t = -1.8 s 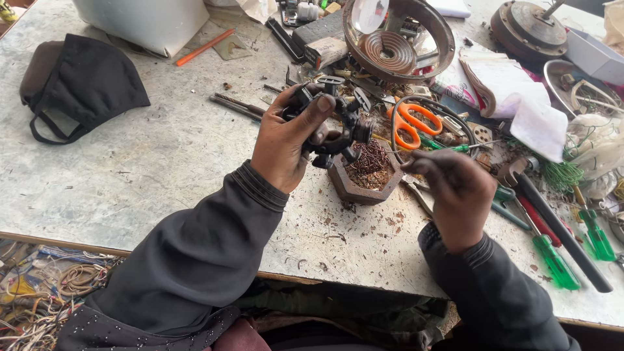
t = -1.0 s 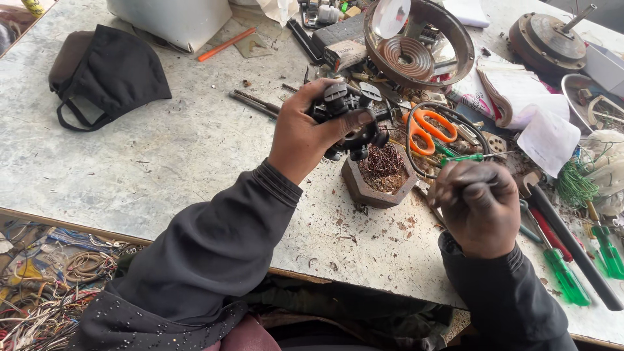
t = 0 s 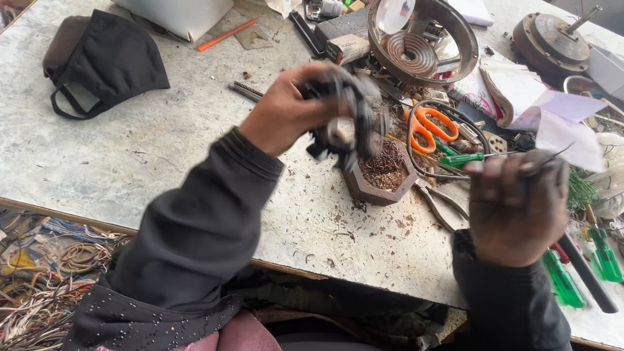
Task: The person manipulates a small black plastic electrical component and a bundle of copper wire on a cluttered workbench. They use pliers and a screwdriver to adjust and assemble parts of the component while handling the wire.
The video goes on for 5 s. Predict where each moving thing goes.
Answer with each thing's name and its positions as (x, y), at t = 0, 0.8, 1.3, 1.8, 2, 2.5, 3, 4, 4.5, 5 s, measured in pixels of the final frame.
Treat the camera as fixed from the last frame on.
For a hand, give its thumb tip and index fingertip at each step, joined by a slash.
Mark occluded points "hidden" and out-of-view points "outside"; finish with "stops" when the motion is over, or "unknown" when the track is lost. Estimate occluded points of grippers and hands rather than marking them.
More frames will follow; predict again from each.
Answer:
black ring-shaped stator: (341, 117) (291, 94) (227, 44) (292, 67) (318, 86) (317, 89) (342, 107) (320, 89) (317, 158) (326, 162)
thin copper wire strand: (556, 156) hidden hidden hidden hidden (541, 114) (592, 134) (470, 174) (426, 188) (457, 190)
left hand: (345, 111)/(350, 94) (294, 75)/(295, 60) (219, 26)/(217, 5) (285, 52)/(278, 40) (318, 70)/(309, 59) (319, 75)/(312, 68) (341, 96)/(340, 79) (332, 75)/(320, 54) (336, 139)/(320, 136) (378, 155)/(394, 115)
right hand: (555, 169)/(520, 180) (605, 155)/(575, 165) (613, 148)/(584, 142) (566, 122)/(539, 107) (535, 120)/(508, 96) (543, 126)/(525, 105) (585, 139)/(572, 135) (611, 158)/(599, 189) (580, 132)/(553, 114) outside/(612, 106)

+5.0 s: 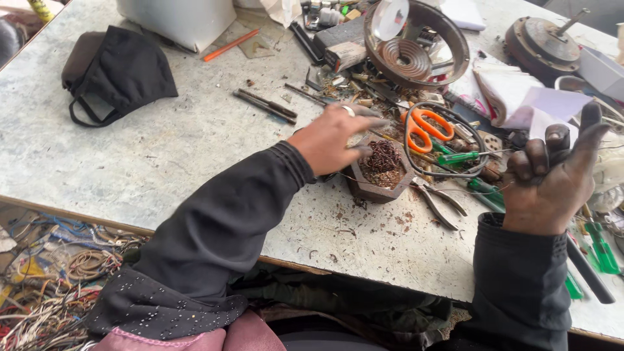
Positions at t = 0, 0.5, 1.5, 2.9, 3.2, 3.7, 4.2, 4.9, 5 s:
black ring-shaped stator: (323, 161) (336, 166) stops
tangled copper wire bundle: (380, 157) (377, 111) (348, 67) (411, 99) (412, 106) (412, 103) (410, 101) (396, 80) (401, 84)
thin copper wire strand: (449, 190) (444, 192) (420, 210) (415, 214) stops
left hand: (373, 156)/(387, 118) (389, 138)/(392, 103) (360, 89)/(361, 51) (393, 126)/(397, 87) (395, 133)/(400, 93) (397, 131)/(399, 89) (396, 129)/(396, 89) (381, 102)/(378, 71) (385, 109)/(383, 74)
right hand: (609, 133)/(591, 109) (552, 136)/(552, 115) (463, 148)/(469, 114) (484, 150)/(468, 137) (480, 153)/(461, 140) (475, 154)/(461, 139) (475, 152)/(463, 137) (493, 146)/(480, 132) (488, 150)/(472, 136)

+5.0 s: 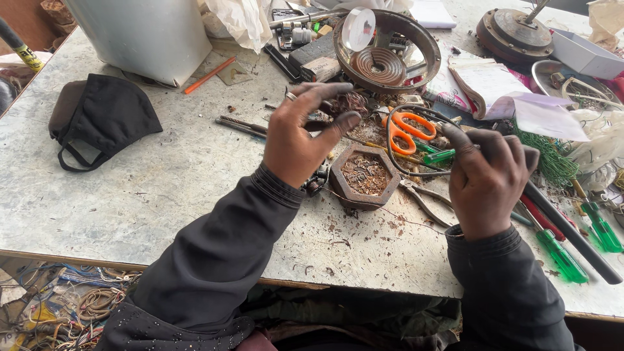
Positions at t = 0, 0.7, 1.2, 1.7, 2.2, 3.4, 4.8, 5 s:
tangled copper wire bundle: (347, 105) (359, 121) (379, 164) (381, 138) (400, 155) (391, 164) (382, 167) (380, 163)
thin copper wire strand: (405, 219) (403, 220) (405, 223) (394, 241) (388, 269) hidden (392, 241) (391, 242)
left hand: (355, 122)/(348, 90) (367, 139)/(362, 104) (379, 175)/(392, 147) (375, 147)/(380, 115) (392, 180)/(404, 170) (385, 190)/(391, 149) (385, 179)/(388, 155) (383, 175)/(385, 150)
right hand: (464, 146)/(447, 135) (447, 151)/(430, 141) (461, 141)/(454, 136) (397, 172)/(395, 163) (419, 168)/(404, 158) (406, 175)/(406, 155) (398, 177)/(400, 147) (397, 177)/(402, 140)

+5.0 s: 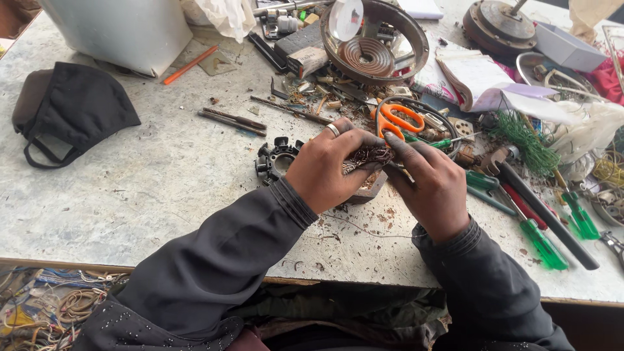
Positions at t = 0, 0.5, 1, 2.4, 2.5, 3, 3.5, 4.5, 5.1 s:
tangled copper wire bundle: (371, 155) (371, 145) (357, 130) (341, 88) (344, 87) (364, 165) (395, 150) (378, 154) (360, 164)
thin copper wire strand: (380, 235) (371, 241) (362, 245) (371, 208) (359, 225) (389, 194) hidden hidden hidden
left hand: (373, 168)/(376, 142) (371, 156)/(368, 133) (349, 130)/(347, 125) (341, 114)/(328, 72) (332, 115)/(329, 67) (342, 165)/(370, 145) (368, 154)/(380, 129) (373, 180)/(385, 135) (369, 186)/(375, 148)
right hand: (387, 170)/(392, 133) (380, 164)/(398, 121) (368, 175)/(380, 144) (377, 165)/(363, 153) (367, 173)/(351, 163) (396, 157)/(391, 152) (395, 157)/(386, 154) (390, 175)/(377, 151) (379, 178)/(377, 157)

